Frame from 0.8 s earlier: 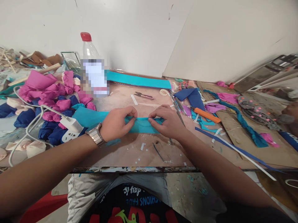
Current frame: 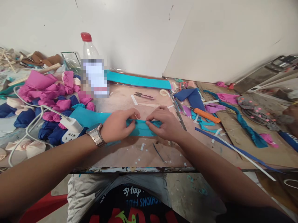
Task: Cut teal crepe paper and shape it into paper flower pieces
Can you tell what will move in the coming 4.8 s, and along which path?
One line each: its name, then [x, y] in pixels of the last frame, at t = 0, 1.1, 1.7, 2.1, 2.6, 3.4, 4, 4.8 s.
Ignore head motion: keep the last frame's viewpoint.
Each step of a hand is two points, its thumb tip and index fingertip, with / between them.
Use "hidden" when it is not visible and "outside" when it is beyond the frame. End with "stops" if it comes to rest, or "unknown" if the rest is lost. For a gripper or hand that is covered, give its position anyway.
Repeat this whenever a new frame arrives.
left hand: [134, 123]/[139, 119] [138, 124]/[140, 127] [139, 124]/[139, 129] [140, 124]/[139, 128] [141, 124]/[141, 125] [142, 124]/[141, 124] [141, 124]/[139, 125] [135, 123]/[138, 123]
right hand: [147, 123]/[148, 124] [144, 124]/[143, 125] [145, 125]/[144, 129] [144, 124]/[143, 126] [144, 123]/[144, 124] [145, 123]/[144, 125] [145, 124]/[145, 125] [147, 123]/[147, 124]

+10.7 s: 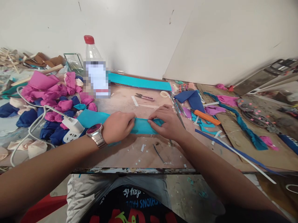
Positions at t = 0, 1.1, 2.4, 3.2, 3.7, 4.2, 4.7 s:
teal crepe paper strip: [139, 127] [139, 130] [141, 132] stops
left hand: [134, 120]/[133, 122] [133, 124]/[137, 126] [140, 125]/[141, 128] [142, 125]/[141, 127] [142, 126]/[140, 128] stops
right hand: [150, 120]/[150, 122] [146, 124]/[144, 128] [144, 125]/[143, 127] [144, 125]/[145, 126] [145, 126]/[145, 127] [145, 127]/[145, 128] [145, 125]/[146, 126]

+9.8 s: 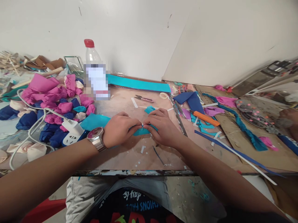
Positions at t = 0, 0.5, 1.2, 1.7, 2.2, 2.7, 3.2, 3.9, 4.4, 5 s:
left hand: [141, 127]/[139, 127] [140, 128]/[139, 128] [134, 128]/[140, 131] [140, 126]/[138, 131] [140, 127]/[139, 128] [141, 127]/[139, 128] [141, 127]/[139, 128] [141, 127]/[140, 130] [139, 129]/[137, 133] [136, 126]/[130, 132]
right hand: [144, 126]/[145, 127] [145, 126]/[143, 126] [145, 127]/[143, 127] [144, 127]/[143, 128] [143, 126]/[144, 126] [145, 127]/[145, 128] [145, 126]/[145, 128] [145, 127]/[144, 128] [145, 128]/[143, 128] [147, 131]/[145, 126]

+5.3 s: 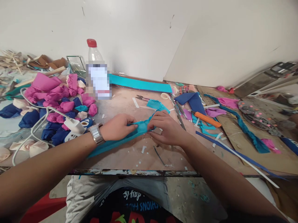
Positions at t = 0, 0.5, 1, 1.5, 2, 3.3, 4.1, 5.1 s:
teal crepe paper strip: [140, 129] [138, 128] [138, 128] [140, 138] stops
left hand: [137, 126]/[133, 132] [140, 121]/[137, 125] [141, 121]/[139, 125] [138, 131]/[136, 135] [138, 133]/[138, 137] [140, 131]/[136, 136] [133, 129]/[133, 135] [142, 128]/[135, 135]
right hand: [150, 131]/[150, 131] [155, 122]/[154, 128] [155, 132]/[153, 135] [146, 130]/[146, 131] [143, 132]/[143, 132] [144, 131]/[145, 132] [145, 129]/[145, 130] [144, 131]/[143, 131]

